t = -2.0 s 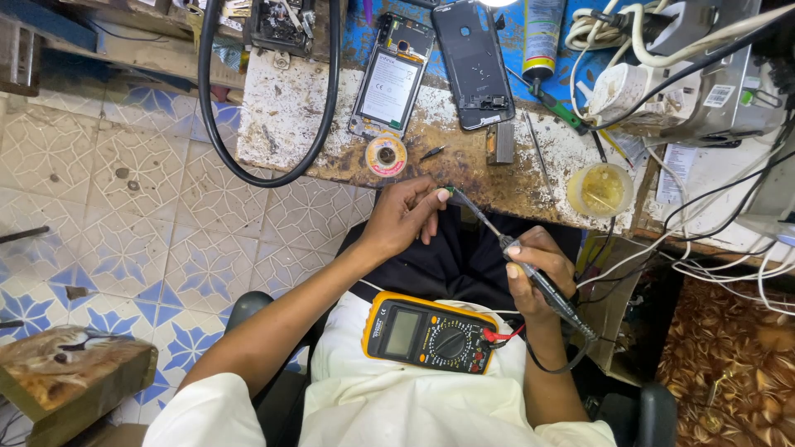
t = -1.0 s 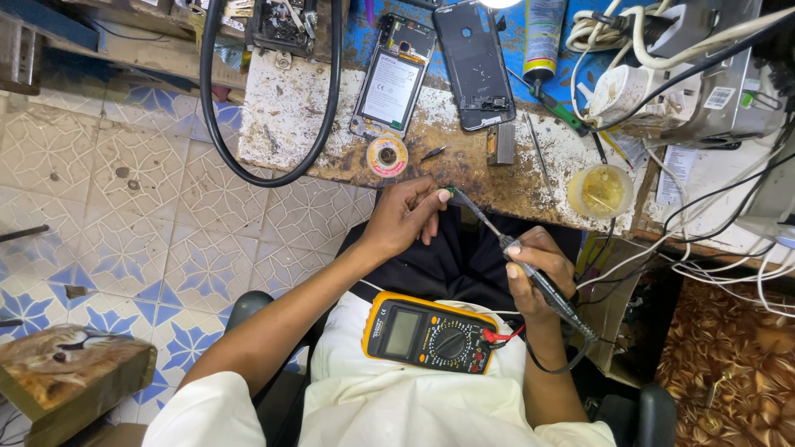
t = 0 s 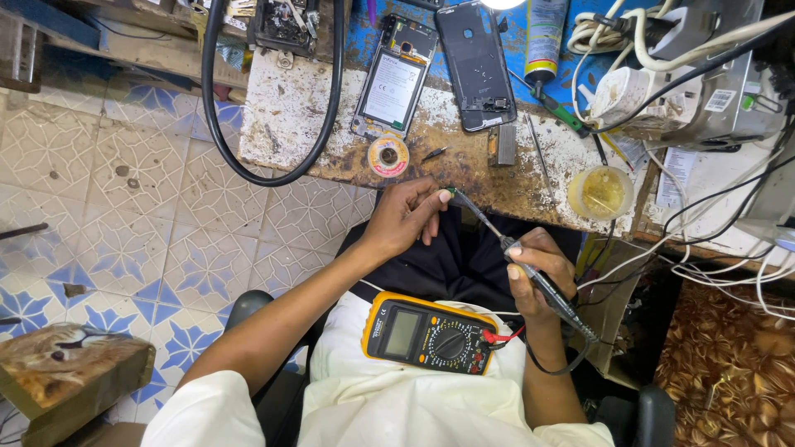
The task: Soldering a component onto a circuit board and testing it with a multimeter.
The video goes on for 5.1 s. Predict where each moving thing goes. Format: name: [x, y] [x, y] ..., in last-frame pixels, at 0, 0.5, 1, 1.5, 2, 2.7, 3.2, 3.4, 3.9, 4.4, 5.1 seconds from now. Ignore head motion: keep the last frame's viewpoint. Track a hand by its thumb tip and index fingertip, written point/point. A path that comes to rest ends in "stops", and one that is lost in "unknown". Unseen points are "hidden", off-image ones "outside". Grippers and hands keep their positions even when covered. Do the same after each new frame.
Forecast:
soldering iron: [520, 258] [521, 257] [522, 260] [522, 259] [532, 262] [555, 264] [530, 266] [527, 265] [526, 264] [527, 263] [534, 260]
right hand: [511, 265]/[510, 253] [511, 266]/[510, 253] [511, 267]/[510, 255] [511, 265]/[511, 253] [523, 272]/[526, 258] [553, 273]/[554, 260] [522, 279]/[521, 262] [518, 278]/[517, 260] [519, 275]/[516, 260] [517, 273]/[514, 257] [525, 269]/[525, 255]

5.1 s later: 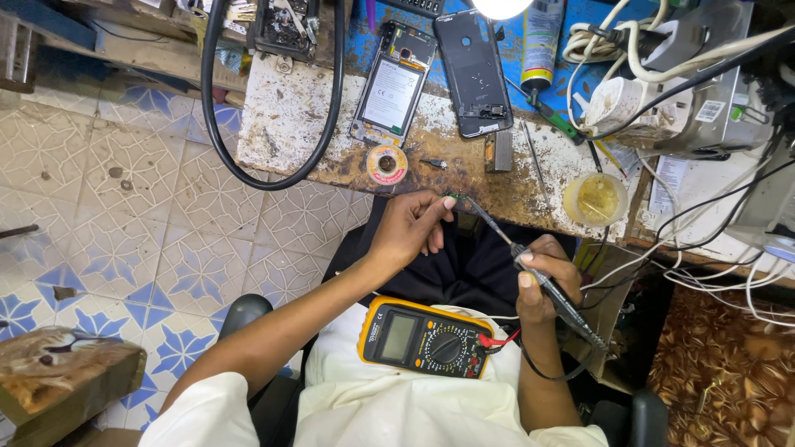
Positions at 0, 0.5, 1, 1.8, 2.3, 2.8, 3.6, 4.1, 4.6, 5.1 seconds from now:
soldering iron: [532, 266] [544, 267] [547, 262] [525, 253] stops
solder wire spool with orange label: [386, 164] [386, 164] [402, 179] [445, 187] [447, 187] [438, 176] [451, 178] stops
left hand: [449, 202]/[452, 223] [449, 224]/[446, 213] [407, 186]/[408, 156] [443, 192]/[447, 172] [439, 194]/[448, 176] [439, 185]/[448, 163] [444, 184]/[461, 161] [442, 186]/[458, 166] [447, 185]/[457, 167] [449, 189]/[458, 170]
right hand: [523, 274]/[522, 260] [537, 271]/[536, 257] [541, 267]/[540, 256] [519, 259]/[520, 247] [521, 256]/[520, 245] stops

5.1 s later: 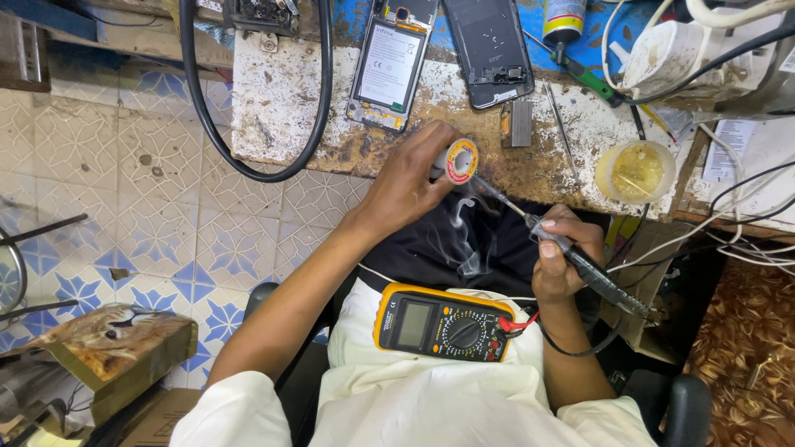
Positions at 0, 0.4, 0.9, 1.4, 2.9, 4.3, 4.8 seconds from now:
soldering iron: [549, 237] [548, 235] [550, 235] [547, 233] [549, 239] outside outside
solder wire spool with orange label: [460, 161] [460, 162] [460, 161] [459, 160] [458, 162] [378, 137] [374, 135]
left hand: [458, 171]/[466, 149] [457, 170]/[466, 149] [456, 169]/[464, 148] [458, 169]/[464, 148] [457, 170]/[462, 151] [382, 142]/[367, 103] [376, 142]/[358, 106]
right hand: [548, 239]/[548, 228] [548, 237]/[546, 227] [550, 238]/[551, 228] [547, 236]/[548, 225] [546, 239]/[545, 228] outside outside

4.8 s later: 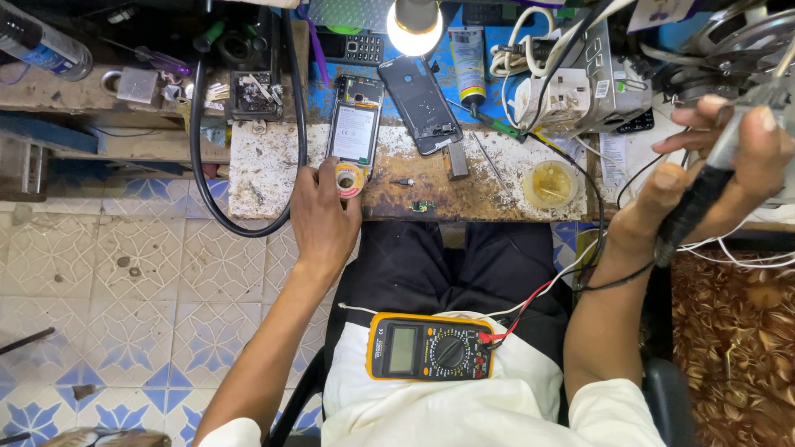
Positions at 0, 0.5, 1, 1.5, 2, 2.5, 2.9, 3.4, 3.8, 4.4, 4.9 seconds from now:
soldering iron: [725, 155] [574, 265] [525, 243] [527, 244] [520, 244] [503, 245] stops
left hand: [349, 187]/[332, 160] [403, 207]/[370, 174] [423, 209]/[408, 204] [417, 212]/[412, 205] [418, 216]/[418, 218] [412, 217]/[413, 227] stops
right hand: [672, 176]/[754, 123] [572, 281]/[578, 261] [525, 243]/[520, 231] [535, 249]/[527, 238] [528, 250]/[519, 236] [506, 249]/[501, 239] [499, 250]/[497, 240] stops

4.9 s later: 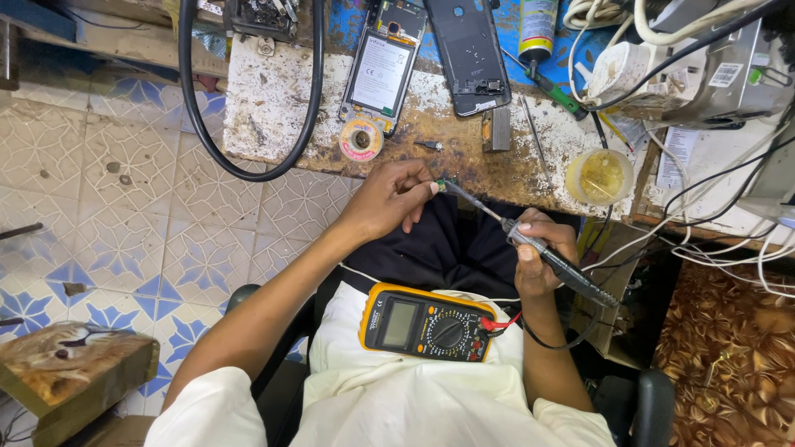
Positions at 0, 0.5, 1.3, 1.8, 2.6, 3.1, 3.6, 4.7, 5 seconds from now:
soldering iron: [525, 238] [525, 238] [527, 240] [557, 238] [527, 247] [525, 246] [523, 248] [519, 252] [529, 263]
small green circuit board: [440, 185] [440, 185] [440, 185] [446, 184] [448, 183] [448, 183] [447, 184] [448, 183] [456, 187]
left hand: [430, 189]/[431, 201] [432, 191]/[431, 201] [431, 190]/[432, 202] [441, 187]/[438, 191] [439, 183]/[438, 192] [439, 185]/[438, 193] [439, 185]/[438, 193] [439, 185]/[438, 193] [450, 190]/[446, 200]
right hand: [526, 245]/[523, 231] [525, 245]/[522, 231] [527, 245]/[525, 231] [563, 247]/[563, 230] [522, 258]/[526, 243] [519, 256]/[521, 242] [517, 257]/[517, 242] [511, 262]/[511, 246] [522, 281]/[527, 264]

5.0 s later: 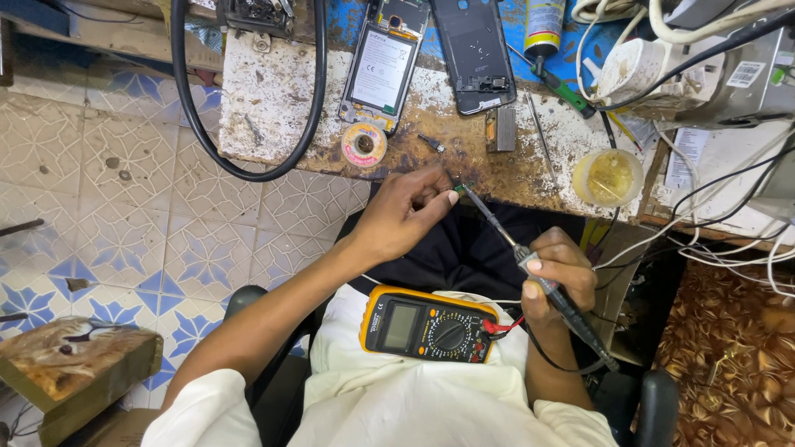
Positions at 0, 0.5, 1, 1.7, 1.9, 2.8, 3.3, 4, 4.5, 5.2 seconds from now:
soldering iron: [534, 269] [550, 275] [545, 261] [524, 254] [523, 254] [524, 253] [530, 264] [557, 289] [552, 272] [551, 261]
left hand: [452, 194]/[448, 204] [445, 182]/[443, 187] [444, 184]/[446, 194] [443, 184]/[443, 192] [443, 184]/[444, 192] [446, 188]/[444, 196] [450, 190]/[449, 198] [454, 196]/[450, 206] stops
right hand: [527, 288]/[532, 269] [543, 298]/[556, 279] [539, 280]/[547, 262] [514, 266]/[516, 248] [515, 265]/[516, 247] [514, 264]/[515, 247] [522, 277]/[523, 258] [543, 316]/[556, 295] [545, 291]/[556, 276] [544, 277]/[553, 259]

